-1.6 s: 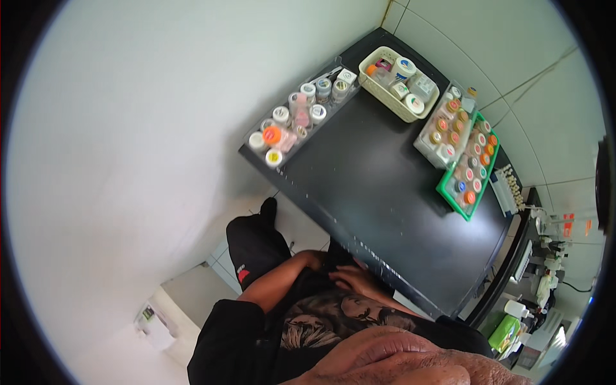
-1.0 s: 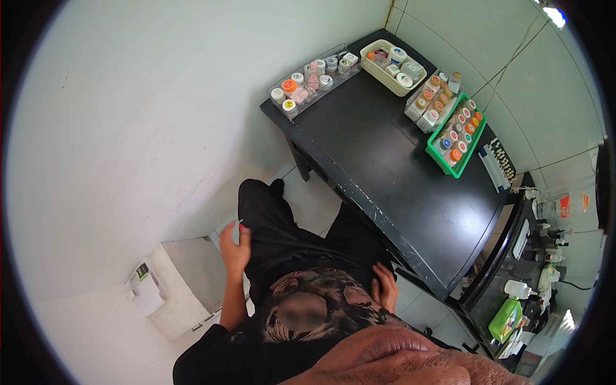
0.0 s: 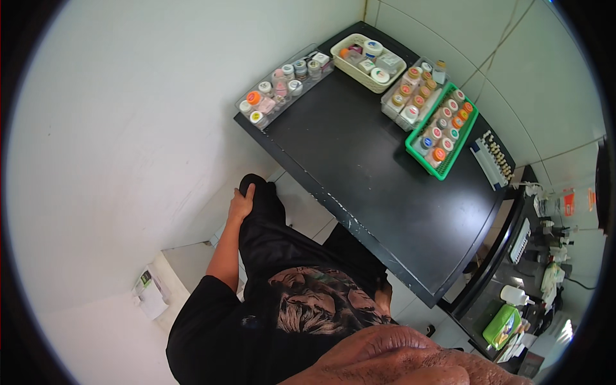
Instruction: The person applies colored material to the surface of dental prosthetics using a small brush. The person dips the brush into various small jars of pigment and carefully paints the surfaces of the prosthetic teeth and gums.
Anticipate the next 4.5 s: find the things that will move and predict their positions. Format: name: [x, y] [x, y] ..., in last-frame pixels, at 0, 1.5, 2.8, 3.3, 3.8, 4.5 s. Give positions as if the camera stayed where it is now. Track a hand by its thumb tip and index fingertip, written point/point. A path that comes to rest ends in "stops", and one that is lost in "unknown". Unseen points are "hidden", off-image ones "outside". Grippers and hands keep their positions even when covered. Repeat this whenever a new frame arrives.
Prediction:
small clear bottle with orange flip cap: [259, 100] [339, 120] [323, 135] [325, 133] [339, 134] [349, 148]
thin light-blue dental tool: hidden hidden [568, 237] [573, 234] [584, 249] [418, 185]
left hand: [254, 184]/[234, 187] [333, 114]/[332, 94] [313, 120]/[327, 116] [315, 118]/[327, 114] [333, 117]/[344, 120] [343, 119]/[360, 137]
right hand: [377, 279]/[380, 277] [415, 253]/[418, 247] [569, 238]/[573, 234] [578, 236]/[580, 234] unknown

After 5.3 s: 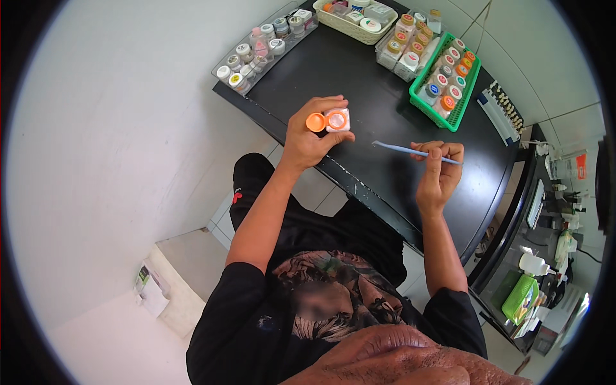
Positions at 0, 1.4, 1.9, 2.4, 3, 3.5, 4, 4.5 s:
thin light-blue dental tool: [417, 152] [368, 119] [364, 128] [367, 124] [365, 128] [361, 131] [368, 125] [377, 118]
left hand: [353, 134]/[343, 103] [346, 139]/[332, 108] [345, 140]/[333, 109] [346, 141]/[337, 109] [333, 139]/[341, 107] [333, 136]/[339, 107] [338, 138]/[338, 106] [341, 139]/[341, 102]
right hand: [434, 148]/[434, 150] [356, 120]/[359, 115] [353, 128]/[354, 123] [355, 130]/[355, 124] [353, 130]/[352, 126] [347, 133]/[346, 126] [355, 128]/[354, 125] [364, 117]/[361, 113]

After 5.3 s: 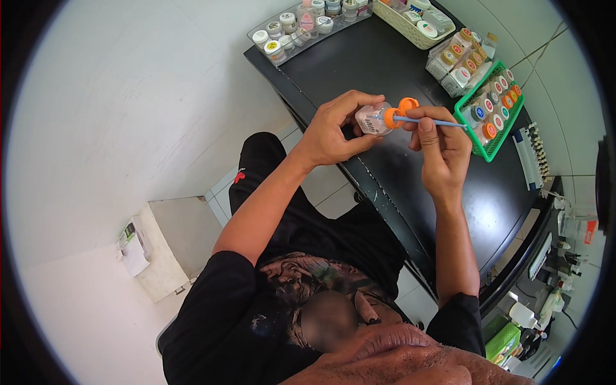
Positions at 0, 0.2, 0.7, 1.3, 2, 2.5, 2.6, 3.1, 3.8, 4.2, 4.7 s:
thin light-blue dental tool: [426, 121] [424, 121] [427, 120] [427, 123] [431, 120] [426, 121] [423, 123] [427, 123] [426, 124] [424, 127] [410, 138]
left hand: [375, 140]/[382, 99] [376, 140]/[384, 100] [374, 141]/[384, 99] [375, 142]/[385, 102] [369, 141]/[385, 106] [378, 145]/[385, 101] [380, 141]/[379, 100] [373, 145]/[385, 107] [376, 143]/[390, 105] [377, 143]/[384, 110] [378, 144]/[372, 108]
right hand: [422, 117]/[408, 113] [420, 118]/[405, 114] [423, 117]/[408, 111] [426, 118]/[412, 115] [432, 113]/[418, 114] [423, 116]/[411, 114] [415, 119]/[404, 119] [421, 117]/[409, 118] [424, 117]/[411, 116] [415, 121]/[404, 124] [398, 135]/[396, 129]

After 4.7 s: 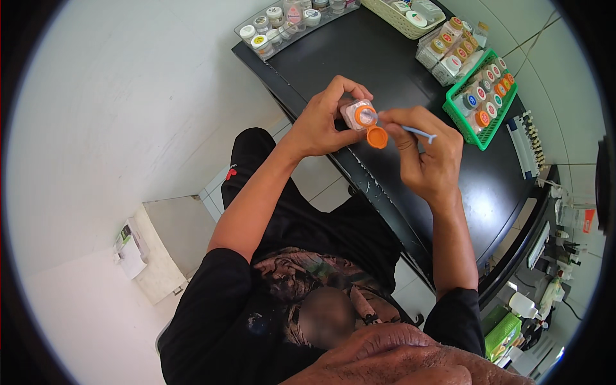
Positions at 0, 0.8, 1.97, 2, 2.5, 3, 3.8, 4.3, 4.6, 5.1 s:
thin light-blue dental tool: [400, 126] [402, 127] [390, 133] [390, 132] [390, 135] [389, 131] stops
left hand: [369, 134]/[362, 98] [370, 140]/[369, 93] [372, 134]/[364, 96] [371, 135]/[366, 96] [370, 133]/[361, 95] [367, 131]/[372, 94] [372, 135]/[363, 100] [361, 129]/[374, 91] [365, 130]/[372, 94] [370, 138]/[360, 97]
right hand: [388, 124]/[385, 118] [389, 121]/[388, 118] [371, 134]/[372, 125] [372, 132]/[373, 124] [372, 131]/[372, 120] [375, 127]/[376, 118] [376, 130]/[376, 122] [378, 130]/[377, 123] [383, 125]/[382, 118] [382, 127]/[382, 120]

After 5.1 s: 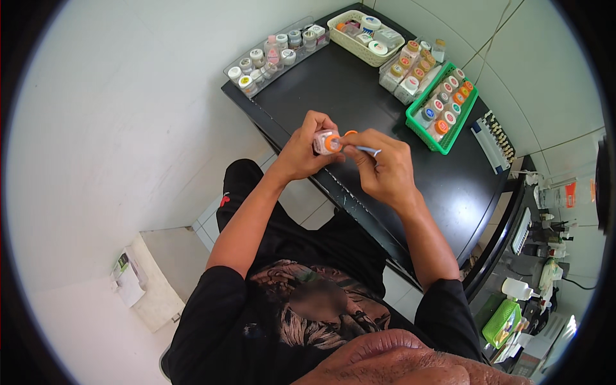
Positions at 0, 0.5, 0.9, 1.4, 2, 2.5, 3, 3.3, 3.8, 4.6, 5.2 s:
small clear bottle with orange flip cap: [327, 142] [327, 135] [328, 138] [327, 136] [328, 136] [326, 132] [304, 102] [246, 54] [249, 59] stops
thin light-blue dental tool: [358, 147] [356, 143] [360, 141] [368, 135] [373, 131] [386, 128] [375, 134] [373, 133] [370, 133] [486, 121] [552, 169]
left hand: [343, 158]/[332, 124] [339, 152]/[334, 122] [343, 154]/[333, 121] [340, 151]/[336, 121] [340, 151]/[336, 121] [334, 143]/[328, 111] [310, 103]/[300, 82] [260, 54]/[248, 38] [260, 64]/[249, 49] [347, 61]/[345, 49] [402, 50]/[410, 39]
right hand: [349, 147]/[348, 141] [354, 149]/[348, 138] [349, 142]/[349, 136] [359, 132]/[357, 125] [371, 126]/[362, 116] [414, 116]/[394, 120] [399, 120]/[380, 126] [396, 119]/[377, 124] [390, 120]/[372, 124] [512, 115]/[489, 108] [576, 183]/[567, 160]

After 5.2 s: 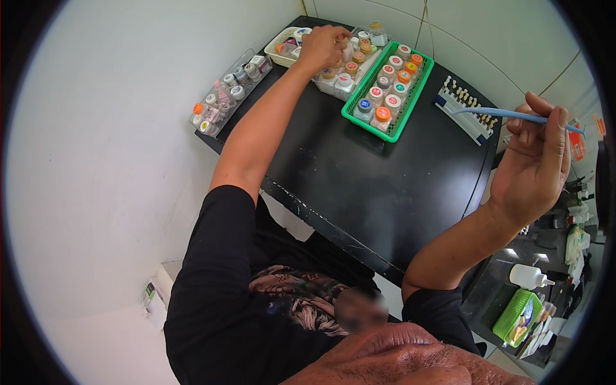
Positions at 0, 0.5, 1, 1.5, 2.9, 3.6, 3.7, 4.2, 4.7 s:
thin light-blue dental tool: [520, 116] [490, 96] [429, 75] [376, 88] [388, 80] [402, 80] [407, 76] [415, 75] [411, 79]
small clear bottle with tan flip cap: [343, 48] [334, 52] [337, 88] [354, 107] [360, 93] [369, 98] [369, 97] [367, 94] [374, 100]
left hand: [343, 48]/[348, 34] [322, 36]/[333, 30] [328, 71]/[353, 73] [352, 89]/[378, 88] [381, 110]/[359, 71] [383, 116]/[372, 82] [384, 116]/[372, 82] [385, 114]/[366, 79] [387, 120]/[372, 80]
right hand: [561, 121]/[538, 94] [530, 90]/[501, 76] [410, 66]/[402, 66] [365, 102]/[364, 88] [374, 77]/[381, 74] [391, 71]/[390, 74] [399, 68]/[396, 71] [422, 62]/[412, 65] [407, 67]/[396, 75]

